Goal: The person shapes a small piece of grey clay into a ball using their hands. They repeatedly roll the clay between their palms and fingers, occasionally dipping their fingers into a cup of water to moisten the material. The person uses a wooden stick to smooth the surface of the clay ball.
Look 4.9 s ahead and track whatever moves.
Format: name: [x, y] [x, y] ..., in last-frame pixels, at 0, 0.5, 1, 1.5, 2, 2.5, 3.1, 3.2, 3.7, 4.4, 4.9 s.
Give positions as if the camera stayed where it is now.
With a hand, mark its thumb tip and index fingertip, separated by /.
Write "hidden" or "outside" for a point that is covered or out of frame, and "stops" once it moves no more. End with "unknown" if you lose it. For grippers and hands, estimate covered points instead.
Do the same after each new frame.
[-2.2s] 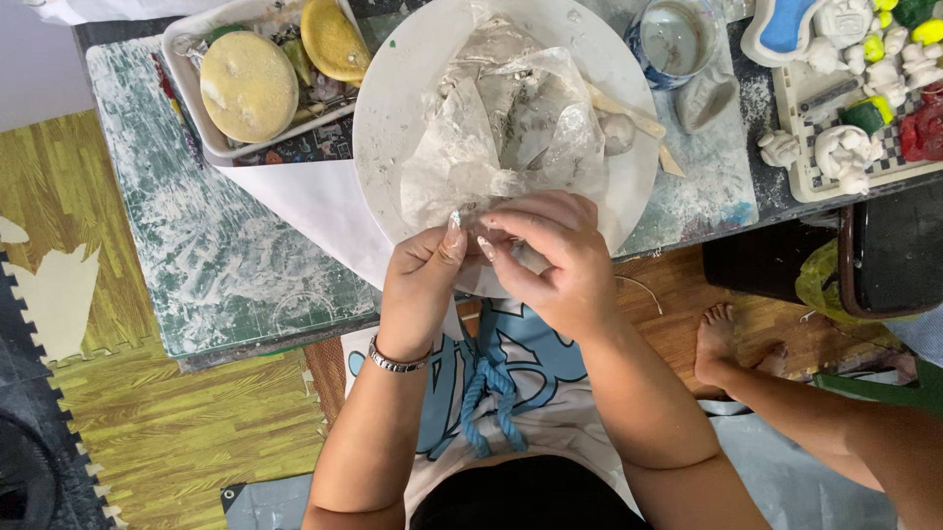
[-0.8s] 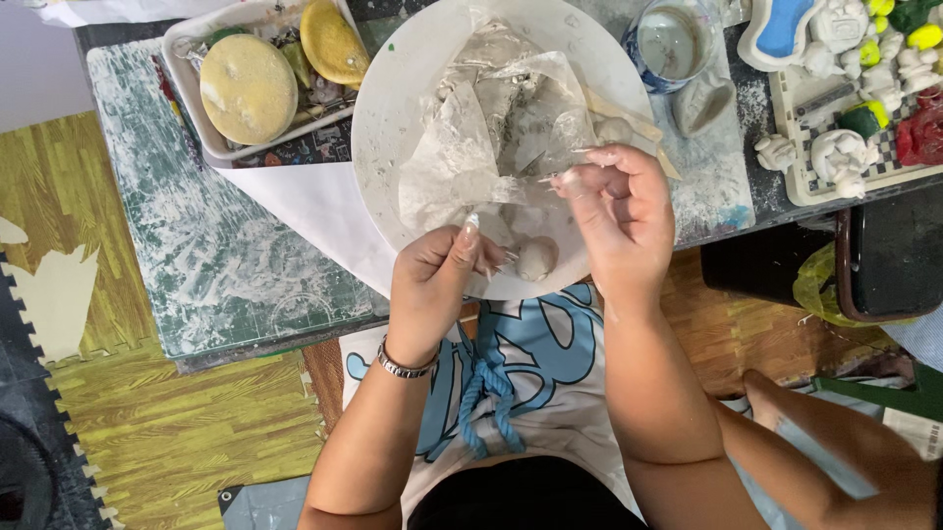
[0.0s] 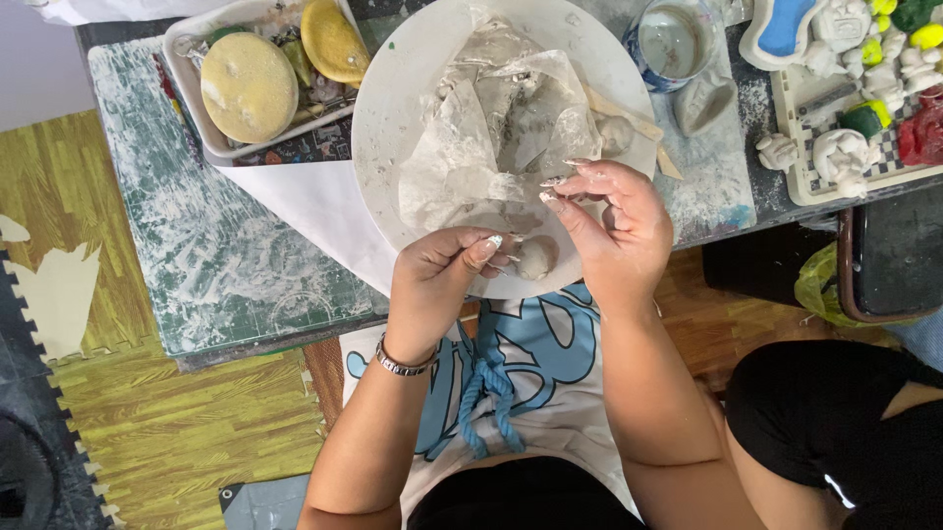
left hand: [491, 246]/[502, 239] [483, 240]/[494, 251] [486, 242]/[496, 242] [467, 233]/[493, 240] [471, 238]/[492, 242] [473, 238]/[494, 249] [476, 242]/[498, 251] [476, 243]/[495, 250] [476, 243]/[494, 243] [470, 235]/[489, 258] [480, 241]/[494, 245]
right hand: [553, 203]/[584, 170] [561, 191]/[577, 168] [551, 163]/[565, 122] [504, 237]/[503, 212] [492, 249]/[493, 228] [496, 251]/[498, 228] [497, 254]/[500, 231] [495, 254]/[498, 231] [512, 237]/[509, 204] [590, 188]/[595, 196] [565, 146]/[584, 147]

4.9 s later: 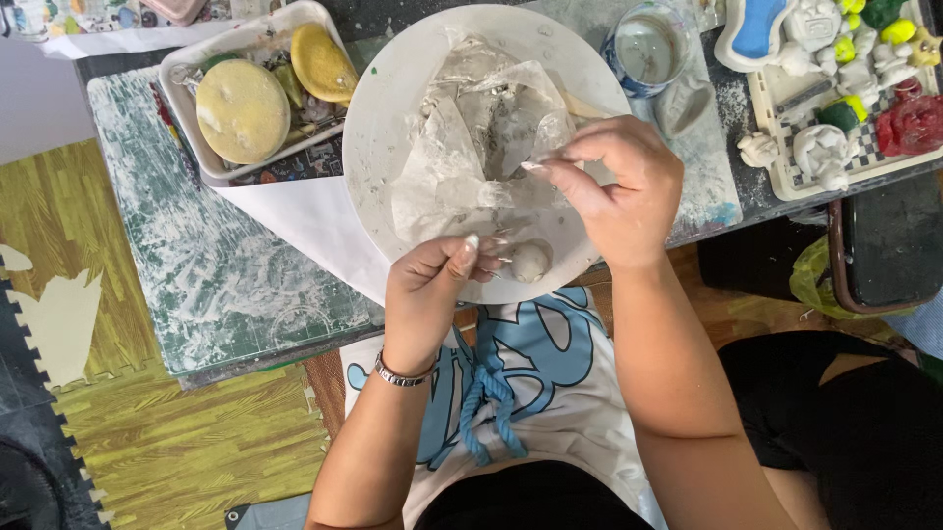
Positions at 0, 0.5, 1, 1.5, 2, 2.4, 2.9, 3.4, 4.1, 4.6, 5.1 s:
left hand: [471, 252]/[485, 255] [454, 228]/[459, 232] [430, 239]/[442, 232] [401, 262]/[420, 259] [484, 440]/[500, 420] [494, 445]/[526, 442] [533, 472]/[526, 465] [534, 460]/[536, 445] [455, 330]/[471, 337] [482, 231]/[491, 234] [487, 231]/[506, 256]
right hand: [546, 157]/[564, 158] [608, 261]/[569, 235] [621, 353]/[586, 319] [615, 363]/[586, 347] [621, 493]/[596, 438] [620, 508]/[612, 450] [605, 489]/[606, 445] [594, 479]/[601, 441] [709, 167]/[729, 130] [656, 167]/[678, 126] [670, 193]/[671, 166]

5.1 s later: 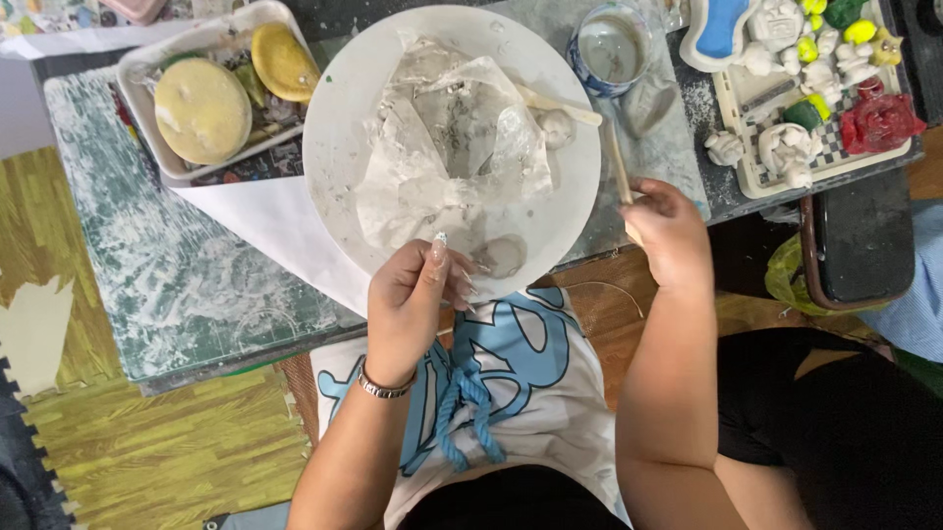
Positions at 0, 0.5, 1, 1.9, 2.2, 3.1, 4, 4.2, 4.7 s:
wooden sculpting stick: [622, 180] [634, 281] [593, 336] [569, 344] [567, 344] [575, 346] [603, 326] [599, 328] [556, 351]
left hand: [437, 250]/[458, 274] [455, 275]/[456, 276] [477, 279]/[482, 264] [484, 289]/[487, 277] [486, 292]/[494, 270] [490, 292]/[500, 262] stops
right hand: [623, 209]/[624, 183] [579, 289]/[606, 275] [585, 326]/[578, 301] [549, 330]/[551, 312] [546, 327]/[551, 310] [551, 308]/[551, 300] [583, 301]/[574, 297] [577, 303]/[571, 298] [539, 311]/[543, 305]

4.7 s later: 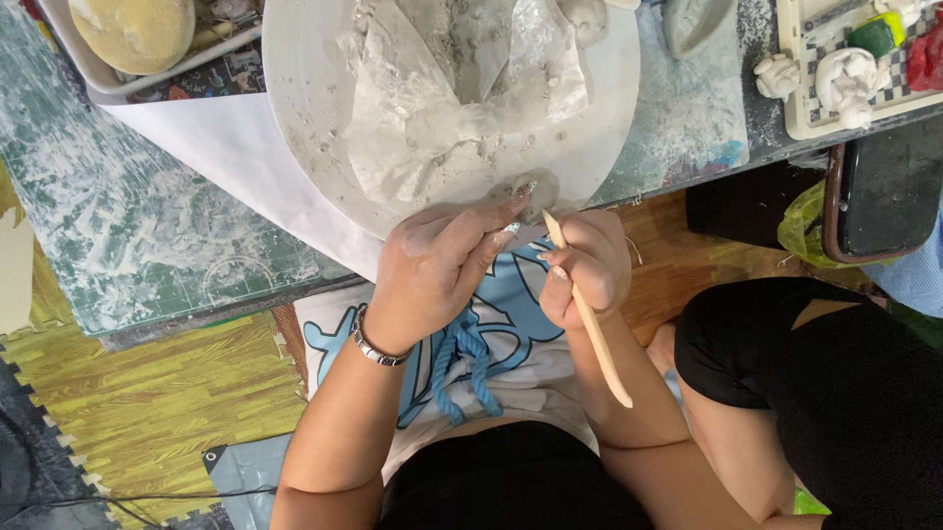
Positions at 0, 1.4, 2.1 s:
wooden sculpting stick: [586, 311] [622, 40] [622, 40]
left hand: [511, 237]/[517, 203] [478, 221]/[487, 209] [447, 257]/[444, 262]
right hand: [564, 259]/[567, 250] [560, 174]/[574, 148] [457, 273]/[442, 238]

